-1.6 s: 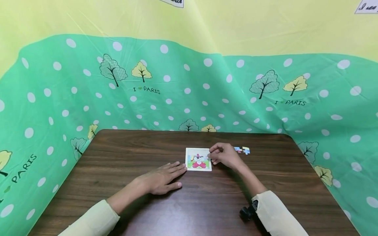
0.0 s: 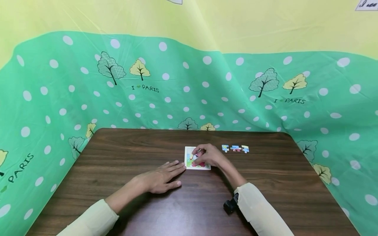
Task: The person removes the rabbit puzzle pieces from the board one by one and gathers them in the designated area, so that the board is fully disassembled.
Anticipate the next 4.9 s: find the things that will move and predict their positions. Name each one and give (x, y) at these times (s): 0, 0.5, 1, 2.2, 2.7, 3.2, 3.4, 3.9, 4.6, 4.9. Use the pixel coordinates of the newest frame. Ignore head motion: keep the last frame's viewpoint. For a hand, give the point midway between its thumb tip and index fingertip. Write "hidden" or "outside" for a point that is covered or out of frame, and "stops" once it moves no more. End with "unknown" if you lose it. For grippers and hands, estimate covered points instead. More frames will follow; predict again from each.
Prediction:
blue and yellow puzzle piece: (190, 157) (191, 157) (191, 156) (191, 157) (192, 157) (198, 155) (203, 154) (211, 155) (225, 157) (229, 159)
right hand: (199, 160) (199, 160) (199, 160) (197, 160) (199, 159) (207, 156) (210, 155) (219, 154) (234, 157) (239, 159)

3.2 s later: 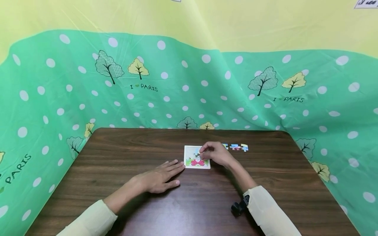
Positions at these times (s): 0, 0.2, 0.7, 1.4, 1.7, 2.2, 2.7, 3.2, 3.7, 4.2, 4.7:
blue and yellow puzzle piece: (198, 154) (202, 154) (210, 154) (224, 156) (228, 158) (228, 156) stops
right hand: (206, 155) (210, 154) (218, 153) (233, 156) (238, 158) (237, 157) (235, 157) (235, 156) (235, 154) (233, 151) (219, 152)

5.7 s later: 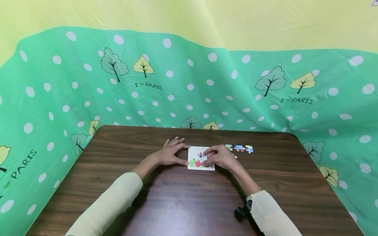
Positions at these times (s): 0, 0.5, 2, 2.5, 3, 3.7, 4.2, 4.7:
pink and white rabbit face puzzle piece: (201, 156) (201, 156) (202, 156) (202, 156) (202, 156) (203, 155) (205, 155) (210, 154)
right hand: (209, 160) (208, 162) (209, 162) (210, 162) (209, 161) (210, 156) (212, 153) (217, 151)

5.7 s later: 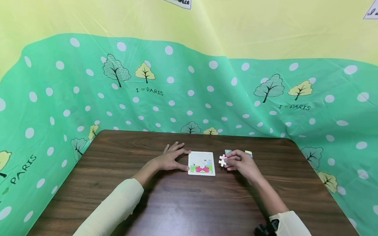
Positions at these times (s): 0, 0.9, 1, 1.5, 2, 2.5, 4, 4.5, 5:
pink and white rabbit face puzzle piece: (223, 160) (238, 161) (239, 162) (243, 161) (242, 161) (242, 161) hidden hidden (243, 162)
right hand: (231, 159) (246, 159) (248, 160) (251, 161) (251, 160) (251, 161) (233, 164) (225, 166) (220, 167)

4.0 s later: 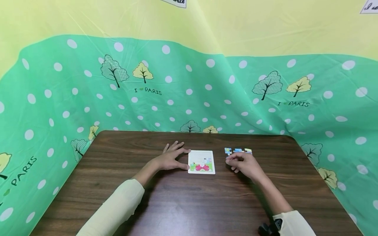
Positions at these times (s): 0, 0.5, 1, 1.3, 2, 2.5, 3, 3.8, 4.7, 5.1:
right hand: (232, 162) (224, 164) (219, 165) (217, 164) stops

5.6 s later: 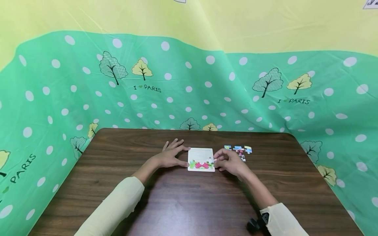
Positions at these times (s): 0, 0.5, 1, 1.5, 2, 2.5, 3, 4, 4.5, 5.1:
light blue and white puzzle piece: (213, 160) (218, 162) (228, 160) (238, 160) (247, 159) (252, 158) (250, 158) (251, 158) (250, 158) hidden
right hand: (220, 162) (227, 163) (237, 163) (248, 160) (256, 157) (262, 155) (262, 156) (261, 154) (252, 151) (233, 156)

